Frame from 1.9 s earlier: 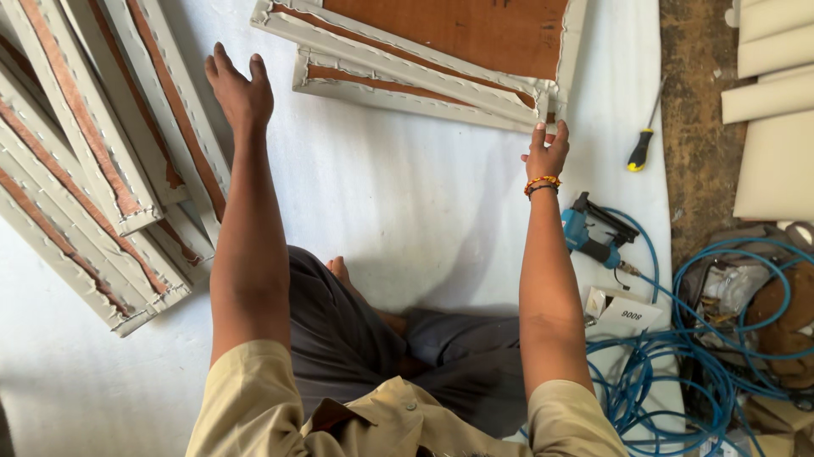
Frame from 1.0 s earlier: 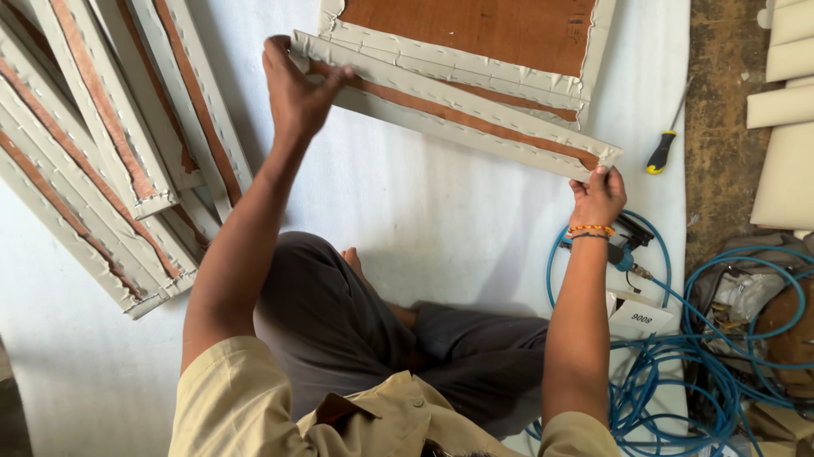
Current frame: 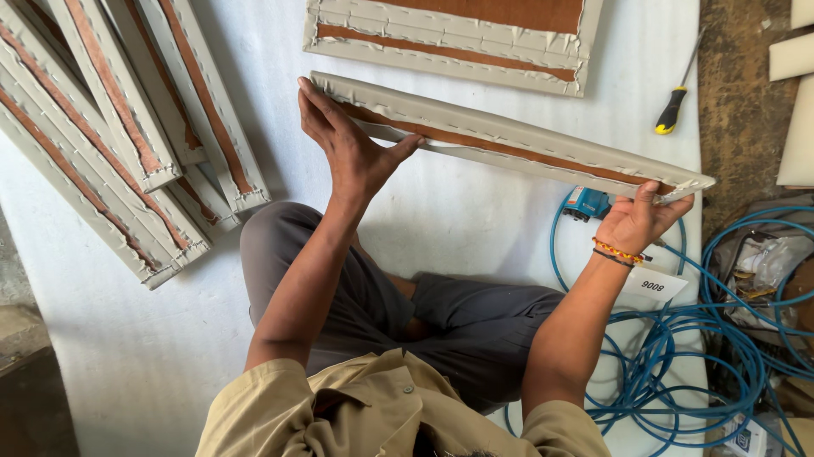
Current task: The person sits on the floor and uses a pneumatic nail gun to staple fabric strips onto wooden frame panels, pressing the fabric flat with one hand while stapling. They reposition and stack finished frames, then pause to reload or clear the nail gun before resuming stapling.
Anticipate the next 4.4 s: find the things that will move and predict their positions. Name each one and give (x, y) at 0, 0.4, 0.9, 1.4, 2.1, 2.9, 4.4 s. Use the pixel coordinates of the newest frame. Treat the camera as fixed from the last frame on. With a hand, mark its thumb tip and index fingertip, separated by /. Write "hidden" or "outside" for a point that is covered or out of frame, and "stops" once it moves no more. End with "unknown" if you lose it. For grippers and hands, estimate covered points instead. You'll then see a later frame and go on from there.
narrow fabric-wrapped wooden strip: (502, 145) (500, 143) (497, 142) (488, 135) (461, 150) (440, 138) (419, 105)
left hand: (422, 142)/(306, 87) (425, 144)/(311, 87) (422, 145)/(315, 88) (416, 145)/(316, 87) (366, 139)/(311, 126) (341, 114)/(303, 95) (332, 77)/(312, 49)
right hand: (650, 185)/(682, 177) (650, 184)/(681, 174) (643, 176)/(666, 172) (626, 173)/(655, 167) (548, 154)/(590, 143) (533, 153)/(572, 139) (530, 138)/(568, 115)

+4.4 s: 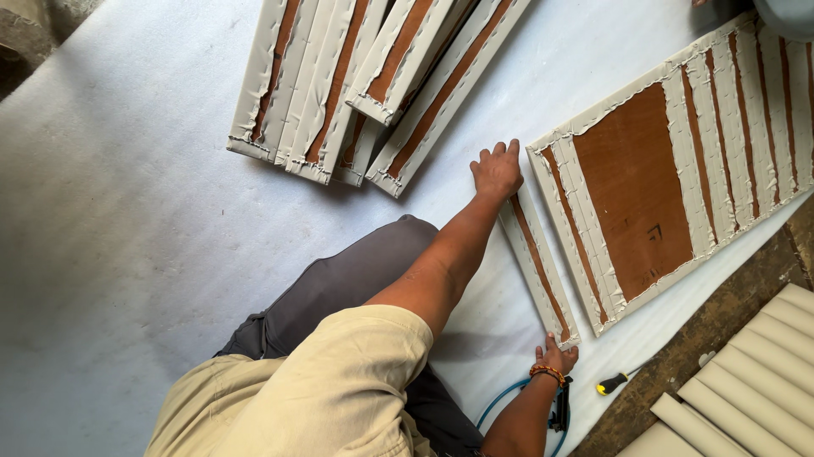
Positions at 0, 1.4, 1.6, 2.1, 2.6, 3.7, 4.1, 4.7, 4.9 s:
narrow fabric-wrapped wooden strip: (534, 254) (529, 248) (527, 248) (526, 248) (526, 253) (525, 254) (518, 250) (514, 246) (513, 243)
left hand: (507, 173)/(514, 143) (494, 143)/(502, 123) (490, 136)/(495, 115) (523, 166)/(544, 141) (530, 328)/(581, 312) (536, 331)/(582, 322) (536, 334)/(582, 320) (535, 334)/(572, 319) (534, 333)/(572, 319)
right hand: (548, 329)/(577, 339) (582, 335)/(595, 337) (580, 334)/(591, 334) (574, 332)/(584, 331) (563, 334)/(571, 329) stops

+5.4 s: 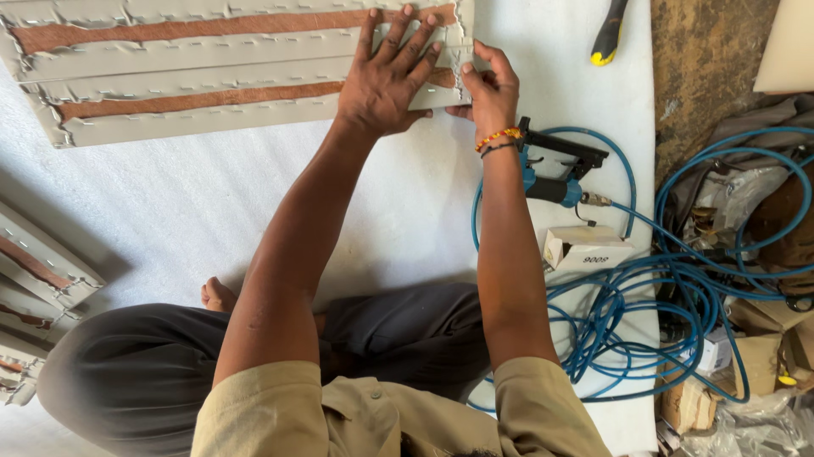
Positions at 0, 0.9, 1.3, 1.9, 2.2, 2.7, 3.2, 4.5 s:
narrow fabric-wrapped wooden strip: (261, 95) (249, 96) (244, 98) (244, 100) (242, 99) (265, 94) (255, 86) (206, 110)
blue pneumatic nail gun: (553, 171) (547, 157) (538, 61) (522, 42) (525, 38) (528, 41) (518, 171) (493, 188)
left hand: (430, 116)/(438, 42) (433, 110)/(443, 38) (437, 112)/(448, 41) (439, 114)/(446, 47) (440, 115)/(445, 54) (440, 111)/(450, 39) (441, 114)/(452, 30) (207, 136)/(176, 106)
right hand: (463, 64)/(470, 43) (547, 185)/(561, 165) (546, 84)/(554, 60) (548, 67)/(544, 30) (555, 62)/(565, 33) (551, 67)/(555, 27) (514, 204)/(527, 178) (233, 121)/(215, 110)

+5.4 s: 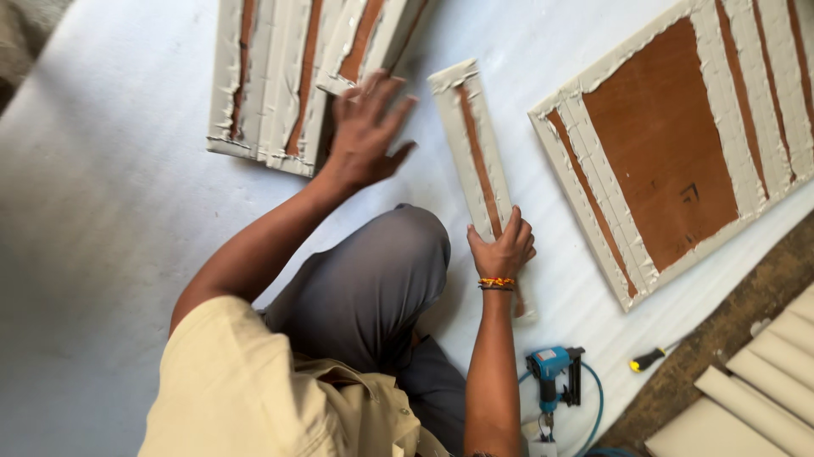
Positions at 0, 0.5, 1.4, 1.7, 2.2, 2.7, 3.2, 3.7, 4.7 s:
narrow fabric-wrapped wooden strip: (483, 184) (474, 122) (471, 141) (457, 93) (468, 102) stops
narrow fabric-wrapped wooden strip: (365, 36) (365, 36) (385, 86) (637, 208) (527, 249) (525, 247) (538, 241) (560, 234) (560, 237)
left hand: (407, 147)/(408, 102) (322, 27)/(294, 33) outside (570, 179)/(570, 138) (528, 250)/(528, 225) (493, 151)/(490, 121) (467, 139)/(465, 102) (488, 109)/(488, 93) (493, 85)/(485, 90)
right hand: (471, 228)/(516, 206) (452, 174)/(496, 152) (444, 221)/(455, 205) (415, 217)/(418, 198) (591, 349)/(582, 328) (575, 313)/(583, 321) (585, 312)/(579, 313) (588, 306)/(606, 308) (589, 308)/(604, 307)

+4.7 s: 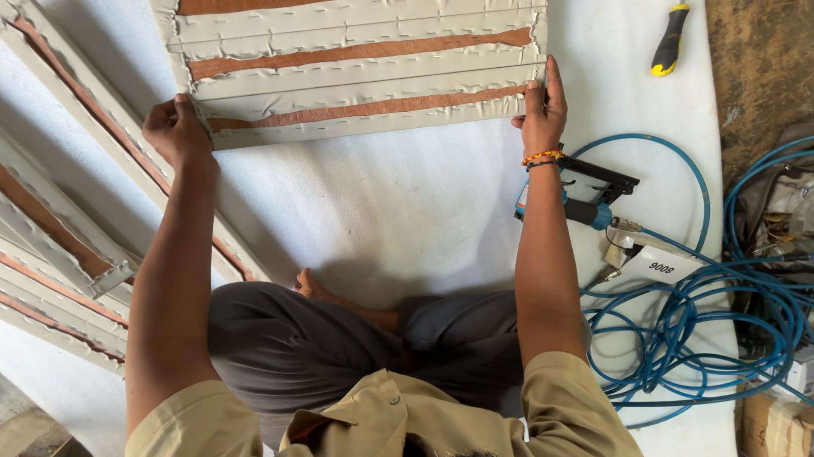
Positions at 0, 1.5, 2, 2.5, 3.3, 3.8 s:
narrow fabric-wrapped wooden strip: (369, 109) (371, 112) (368, 112) (362, 112) (356, 115) (350, 115)
blue pneumatic nail gun: (582, 197) (582, 197) (582, 197) (582, 197) (608, 121) (587, 61)
left hand: (179, 91)/(187, 100) (469, 127)/(481, 64) (470, 121)/(478, 64) (469, 120)/(480, 63) (474, 115)/(486, 64) (474, 105)/(490, 63)
right hand: (533, 81)/(551, 55) (527, 81)/(543, 58) (527, 79)/(542, 54) (564, 139)/(578, 120) (606, 143)/(619, 115) (613, 84)/(616, 56)

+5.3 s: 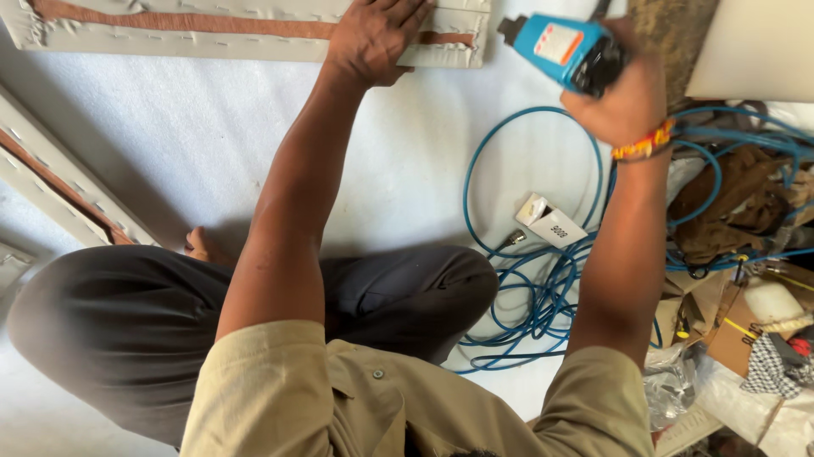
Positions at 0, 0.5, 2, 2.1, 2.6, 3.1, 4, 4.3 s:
narrow fabric-wrapped wooden strip: (252, 27) (269, 55) stops
blue pneumatic nail gun: (570, 53) (762, 284) outside outside (366, 449) outside (328, 329) (371, 375)
left hand: (407, 68)/(424, 0) (496, 161)/(508, 139) (418, 388)/(440, 336) (400, 387)/(423, 336) (200, 170)/(280, 164) (230, 180)/(282, 161) (293, 192)/(297, 178) (370, 267)/(363, 230)
right hand: (578, 84)/(594, 47) (630, 205)/(645, 183) (490, 290)/(479, 292) (490, 282)/(475, 276) (367, 310)/(367, 287) (352, 329)/(363, 293) (372, 194)/(384, 181) (476, 216)/(423, 186)

